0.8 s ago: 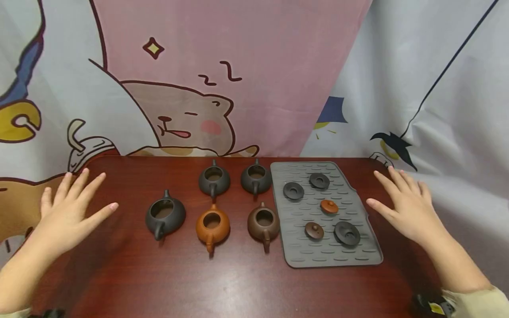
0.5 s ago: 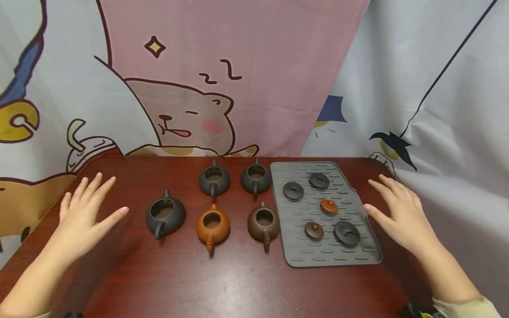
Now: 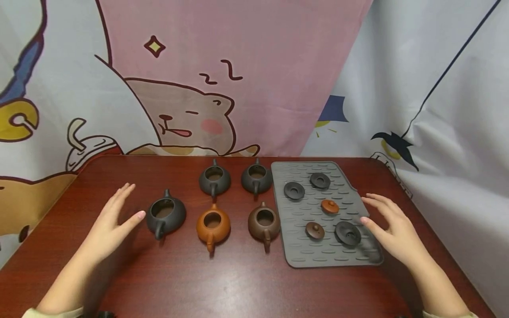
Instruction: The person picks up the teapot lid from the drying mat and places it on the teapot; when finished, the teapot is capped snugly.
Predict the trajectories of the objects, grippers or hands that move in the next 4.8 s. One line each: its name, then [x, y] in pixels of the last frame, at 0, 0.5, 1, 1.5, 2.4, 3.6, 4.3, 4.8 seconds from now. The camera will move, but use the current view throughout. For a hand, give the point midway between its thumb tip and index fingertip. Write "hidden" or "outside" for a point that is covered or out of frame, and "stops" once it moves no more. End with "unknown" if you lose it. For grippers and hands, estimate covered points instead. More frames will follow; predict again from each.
large dark gray teapot lid: [348, 233] [348, 233] [348, 233] [347, 233] [344, 230] [303, 219] [264, 215] [232, 214]
left hand: [144, 199] [155, 209] [161, 217] stops
right hand: [367, 209] [358, 224] [354, 230] [354, 233] [351, 230] [309, 220] [270, 215] [236, 214]

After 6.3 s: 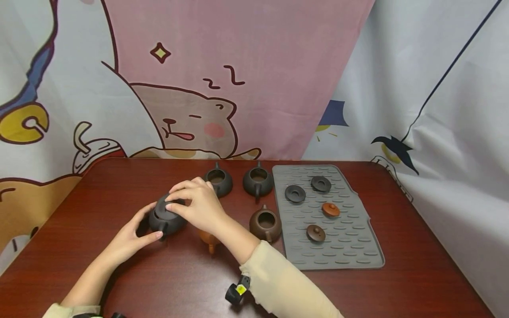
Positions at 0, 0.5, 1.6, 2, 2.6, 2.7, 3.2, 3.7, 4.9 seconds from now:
right hand: [171, 205] [165, 204] [166, 207] [167, 206] [181, 198] [184, 198] [207, 205] [241, 213] [327, 209]

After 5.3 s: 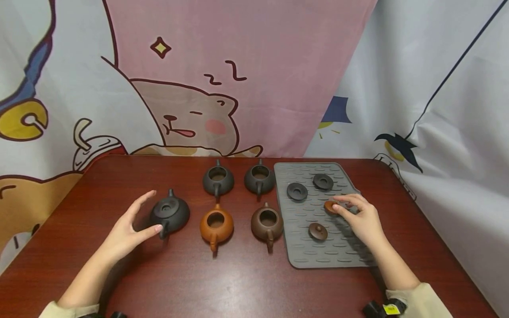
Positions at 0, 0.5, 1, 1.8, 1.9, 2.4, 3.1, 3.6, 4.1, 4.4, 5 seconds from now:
orange clay teapot lid: [332, 207] [332, 207] [332, 208] [327, 207] [326, 207] [314, 211] [286, 216] [259, 218] [236, 220] [224, 220] [216, 218]
left hand: [163, 210] [187, 217] [205, 221] [215, 227] stops
right hand: [340, 203] [342, 203] [342, 205] [337, 206] [334, 206] [322, 210] [292, 216] [265, 219] [241, 219] [229, 219] [220, 216]

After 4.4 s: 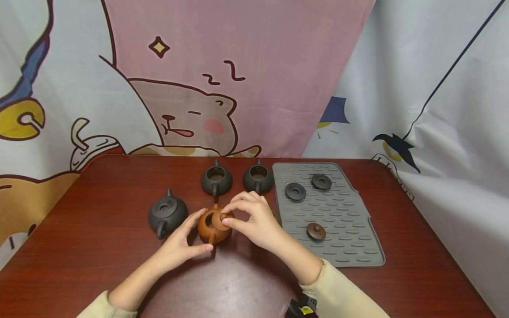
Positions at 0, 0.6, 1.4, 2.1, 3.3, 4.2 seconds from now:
right hand: [227, 219] [218, 216] [217, 219] [226, 213] [298, 217] [327, 222]

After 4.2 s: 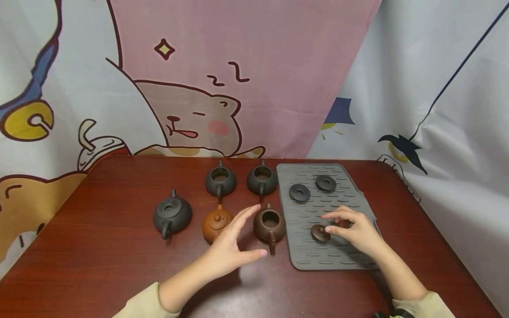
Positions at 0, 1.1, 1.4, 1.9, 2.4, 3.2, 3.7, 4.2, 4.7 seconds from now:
brown clay teapot lid: [321, 233] [320, 232] [320, 233] [316, 228] [304, 219] [279, 215] [271, 218] stops
right hand: [331, 224] [327, 230] [328, 230] [323, 226] [311, 218] [284, 214] [277, 216] stops

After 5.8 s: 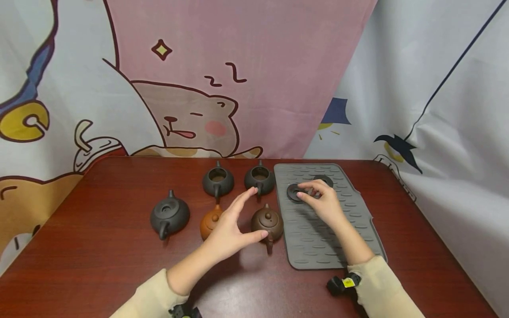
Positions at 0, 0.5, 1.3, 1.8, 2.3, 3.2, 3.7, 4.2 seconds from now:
small dark gray teapot lid: [297, 193] [297, 193] [297, 193] [297, 193] [298, 192] [287, 181] [265, 173] [241, 169]
left hand: [267, 210] [234, 182] [219, 178] stops
right hand: [304, 190] [309, 189] [306, 191] [305, 190] [305, 189] [295, 178] [274, 170] [247, 166]

